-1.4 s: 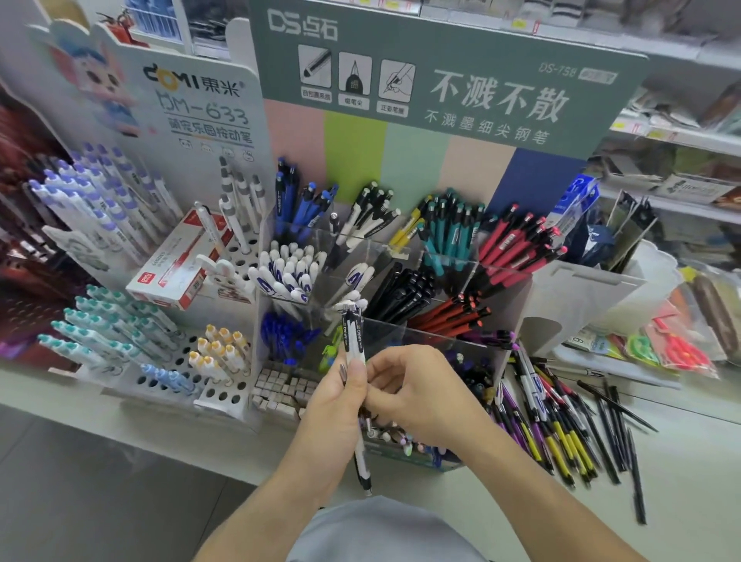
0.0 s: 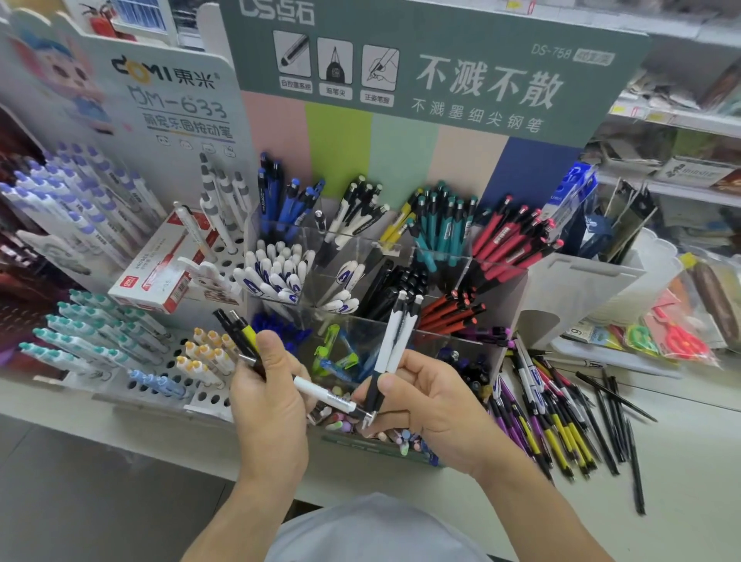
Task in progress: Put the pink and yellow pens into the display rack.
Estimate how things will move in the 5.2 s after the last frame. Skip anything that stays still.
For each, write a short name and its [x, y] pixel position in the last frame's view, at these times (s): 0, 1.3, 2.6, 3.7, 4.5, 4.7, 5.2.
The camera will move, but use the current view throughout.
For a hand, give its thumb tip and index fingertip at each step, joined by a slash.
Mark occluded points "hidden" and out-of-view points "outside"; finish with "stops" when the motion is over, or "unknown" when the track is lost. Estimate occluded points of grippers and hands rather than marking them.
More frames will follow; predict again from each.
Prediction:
white pens with black grips: [391, 345] [382, 339] [352, 183] [335, 205] [344, 210] stops
yellow pen with black grip: [252, 340] [335, 374] [303, 307] [303, 297] [315, 302] [356, 306] [317, 307]
pair of black pens: [245, 348] [322, 371] [292, 326] [291, 315] [297, 320] [342, 323] [414, 280]
left hand: [259, 329]/[291, 367] [366, 368]/[363, 395] [319, 325]/[339, 321] [329, 326]/[347, 299] [319, 331]/[347, 305] [351, 343]/[374, 317] [334, 323]/[336, 305]
right hand: [377, 375]/[364, 372] [381, 349]/[358, 372] [339, 175]/[354, 164] [344, 209]/[351, 157] [321, 241]/[322, 225] [337, 314]/[350, 281] [439, 262]/[456, 234]

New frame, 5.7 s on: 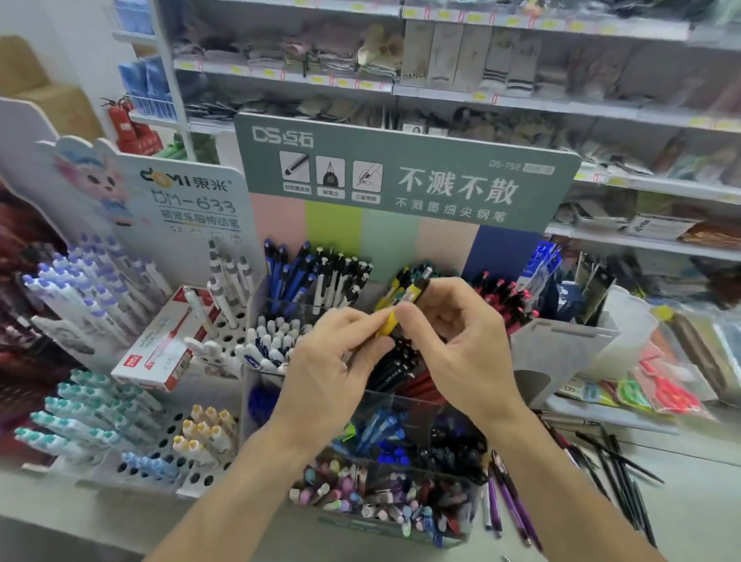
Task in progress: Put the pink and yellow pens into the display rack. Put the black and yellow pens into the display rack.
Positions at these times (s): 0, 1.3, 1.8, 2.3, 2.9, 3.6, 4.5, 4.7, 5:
bundle of black and yellow pens: hidden [583, 491] [583, 491] [583, 491] [576, 490] [561, 504] [584, 526] [598, 542] outside
pink pen with black grip: hidden hidden hidden hidden hidden [552, 431] [587, 438] [591, 443] [570, 462]
left hand: [389, 341]/[393, 302] [570, 558]/[563, 551] [537, 561]/outside [552, 476]/[542, 466] [584, 477]/[574, 476] [578, 464]/[580, 483] [637, 528]/[627, 529] [660, 556]/[646, 550] outside
right hand: [397, 307]/[403, 301] [613, 554]/[613, 543] [633, 542]/[649, 521] [653, 532]/[652, 510] [606, 484]/[599, 475] [592, 485]/[575, 487] [616, 477]/[616, 457] [606, 488]/[606, 447] [585, 490]/[596, 482]

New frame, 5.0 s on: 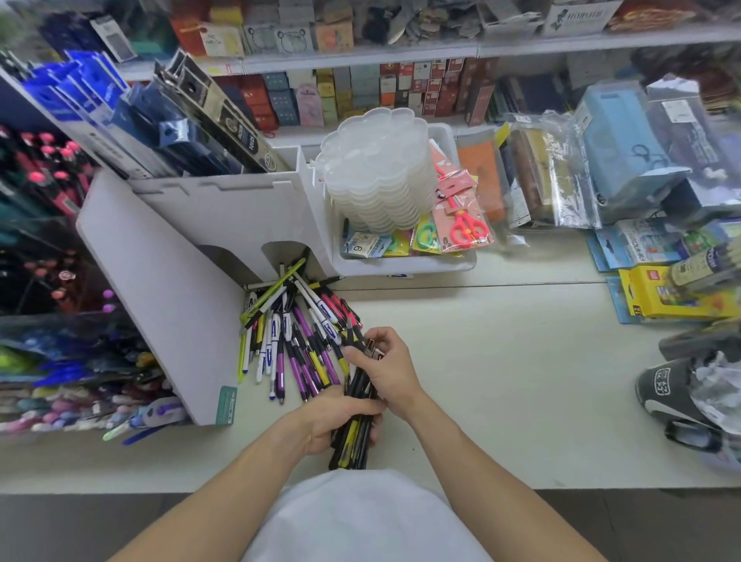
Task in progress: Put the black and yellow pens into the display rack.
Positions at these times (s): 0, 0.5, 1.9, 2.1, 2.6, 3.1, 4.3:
bundle of black and yellow pens: [358, 411] [355, 411] [366, 417] [360, 425] [376, 422] [368, 411] [149, 487]
pink pen with black grip: [353, 324] [385, 307] [434, 349] stops
left hand: [387, 413]/[383, 410] [380, 405]/[372, 412] [396, 433]/[395, 421] [390, 442]/[385, 427] [402, 461]/[404, 450] [403, 426]/[405, 415] [113, 496]/[167, 469]
right hand: [345, 351]/[363, 339] [390, 331]/[394, 333] [368, 353]/[372, 333] [350, 365]/[363, 357] [354, 400]/[367, 377] [380, 388]/[383, 370] [131, 419]/[143, 418]

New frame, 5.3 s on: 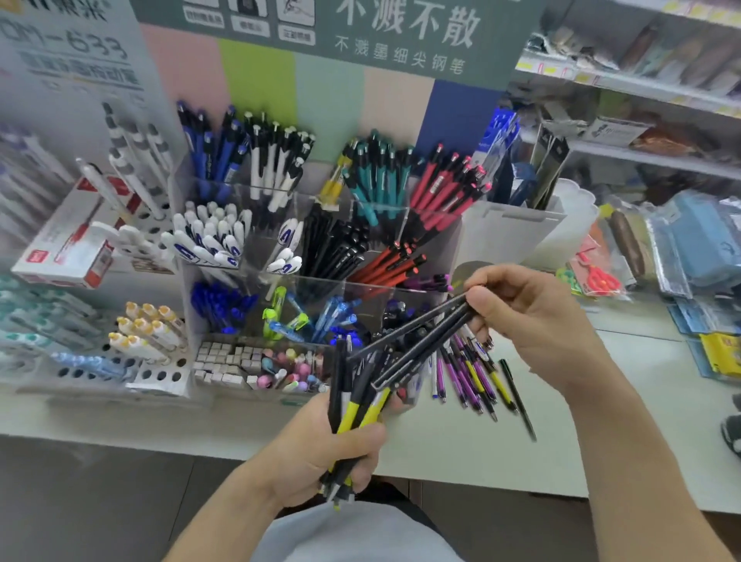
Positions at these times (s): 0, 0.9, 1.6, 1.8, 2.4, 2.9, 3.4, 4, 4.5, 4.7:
bundle of black and yellow pens: [353, 423] [358, 335] [291, 349] [264, 348] [198, 280] [233, 297] [245, 299] [263, 321] [262, 324] [266, 332]
few slim black pens: [423, 336] [377, 309] [326, 374] [305, 376] [379, 224] [331, 245] [318, 232] [326, 246] [319, 238] [326, 245]
left hand: [390, 435]/[399, 415] [394, 306]/[400, 299] [335, 353]/[331, 349] [307, 359]/[306, 347] [241, 272]/[244, 280] [270, 290]/[271, 297] [283, 294]/[284, 302] [289, 308]/[316, 295] [294, 294]/[312, 305] [292, 300]/[314, 312]
right hand: [468, 295]/[466, 294] [430, 347]/[429, 348] [308, 319]/[325, 291] [296, 321]/[305, 286] [388, 187]/[403, 182] [322, 232]/[336, 238] [298, 236]/[314, 207] [344, 247]/[351, 218] [333, 241]/[339, 208] [352, 247]/[345, 238]

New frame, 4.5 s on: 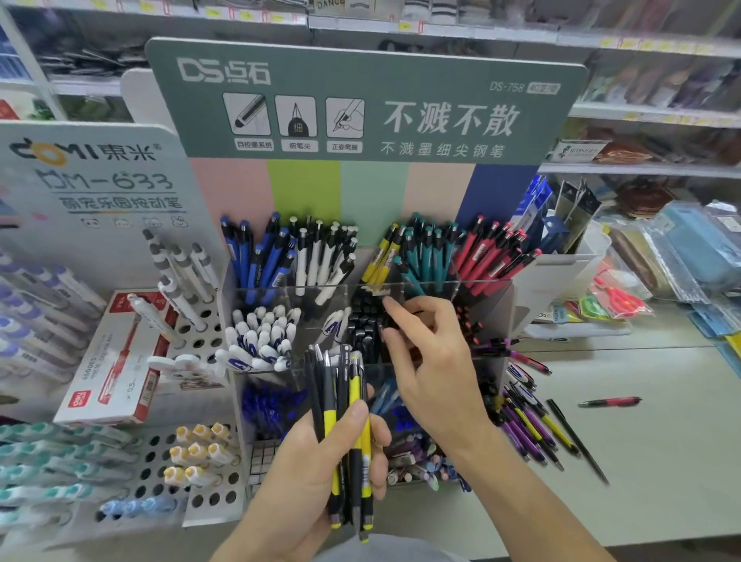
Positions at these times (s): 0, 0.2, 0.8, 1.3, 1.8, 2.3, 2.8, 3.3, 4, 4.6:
bundle of black and yellow pens: [344, 438] [348, 444] [409, 483] [394, 500] [369, 482] [398, 490] [333, 444] [317, 425] [347, 374] [349, 382]
pair of yellow pens: hidden hidden [431, 478] [445, 480] [400, 438] [439, 476] [439, 371] [386, 255] [380, 260] [380, 260]
white pen with black grip: hidden hidden hidden hidden hidden hidden hidden [343, 426] [374, 380] [387, 361]
pair of yellow pens: hidden hidden hidden hidden hidden hidden hidden hidden [344, 380] [362, 391]
left hand: [377, 401]/[385, 402] [375, 407]/[388, 408] [462, 473]/[462, 449] [440, 473]/[441, 458] [402, 451]/[414, 438] [468, 492]/[437, 448] [376, 405]/[395, 426] [355, 377]/[376, 411] [380, 335]/[396, 344] [374, 345]/[373, 327]
right hand: [392, 327]/[392, 293] [425, 339]/[413, 329] [430, 424]/[428, 413] [486, 416]/[479, 402] [427, 506]/[454, 489] [442, 434]/[437, 401] [469, 330]/[458, 323] [391, 239]/[392, 226] [423, 283]/[421, 264] [399, 412]/[406, 388]

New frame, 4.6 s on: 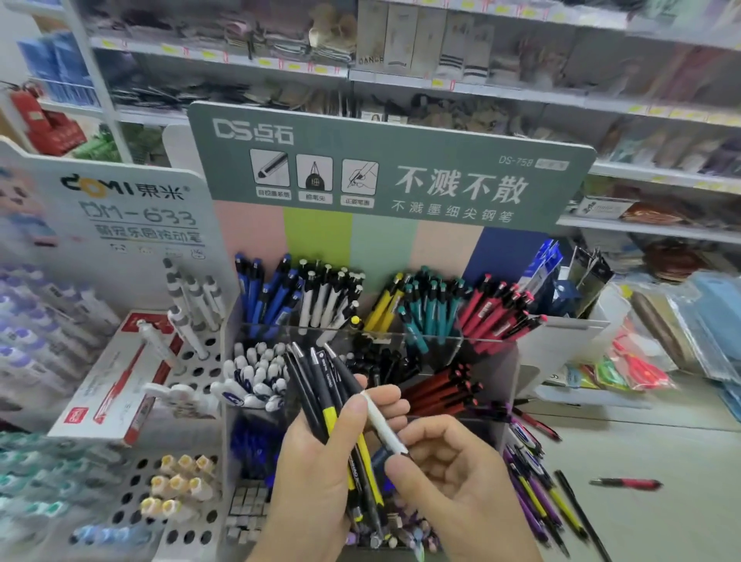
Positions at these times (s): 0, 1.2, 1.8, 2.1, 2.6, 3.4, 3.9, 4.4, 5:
bundle of black and yellow pens: [336, 435] [310, 450] [316, 452] [323, 457] [303, 441] [280, 432] [278, 441] [304, 447] [312, 449]
white pen with black grip: [376, 417] [325, 303] hidden hidden hidden hidden hidden hidden hidden
pair of yellow pens: [347, 446] [321, 466] [370, 429] [350, 456] [351, 451] [384, 433] [430, 298] [386, 301] [384, 304]
left hand: [364, 399]/[368, 378] [325, 417]/[345, 382] [340, 410]/[349, 402] [318, 408]/[348, 407] [317, 399]/[332, 391] [324, 417]/[335, 421] [310, 411]/[327, 397] [332, 423]/[346, 415] [340, 421]/[354, 410]
right hand: [382, 475]/[393, 449] [355, 434]/[360, 432] [395, 474]/[393, 455] [368, 496]/[369, 478] [372, 483]/[367, 456] [430, 431]/[404, 416] [455, 295]/[463, 278] [382, 293]/[383, 281] [376, 284]/[398, 278]

